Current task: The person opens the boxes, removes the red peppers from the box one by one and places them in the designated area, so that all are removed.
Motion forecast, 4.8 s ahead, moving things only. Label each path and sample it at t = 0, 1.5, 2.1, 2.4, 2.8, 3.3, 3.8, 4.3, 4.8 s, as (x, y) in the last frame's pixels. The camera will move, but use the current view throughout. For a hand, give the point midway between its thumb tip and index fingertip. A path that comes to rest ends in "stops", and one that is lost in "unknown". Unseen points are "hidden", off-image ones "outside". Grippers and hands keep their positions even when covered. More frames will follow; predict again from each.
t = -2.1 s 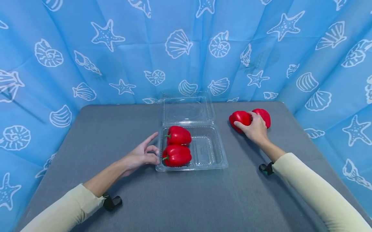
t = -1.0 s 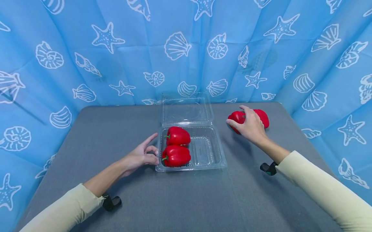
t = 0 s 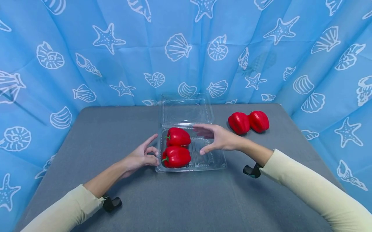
right hand: (200, 139) (183, 154) (181, 156) (180, 156) (180, 156) (180, 156) (180, 155) (182, 152) (183, 149)

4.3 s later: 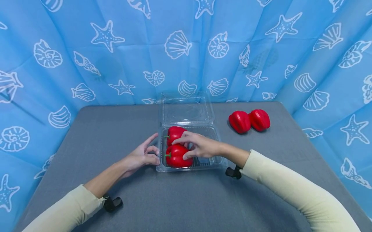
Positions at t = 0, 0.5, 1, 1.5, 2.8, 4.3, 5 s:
red bell pepper: (179, 156) (179, 154) (190, 146) (212, 135) (266, 134) (274, 141) (274, 141)
right hand: (182, 152) (183, 148) (195, 140) (219, 130) (275, 128) (282, 134) (277, 116)

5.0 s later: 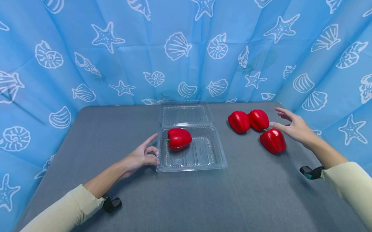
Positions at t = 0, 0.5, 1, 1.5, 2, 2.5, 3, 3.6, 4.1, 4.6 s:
red bell pepper: (180, 139) (180, 139) (180, 139) (180, 139) (177, 140) (176, 143) (175, 143) (179, 140) (196, 136) (214, 134)
right hand: (276, 116) (245, 108) (208, 117) (191, 131) (183, 136) (181, 141) (180, 142) (184, 139) (202, 135) (221, 132)

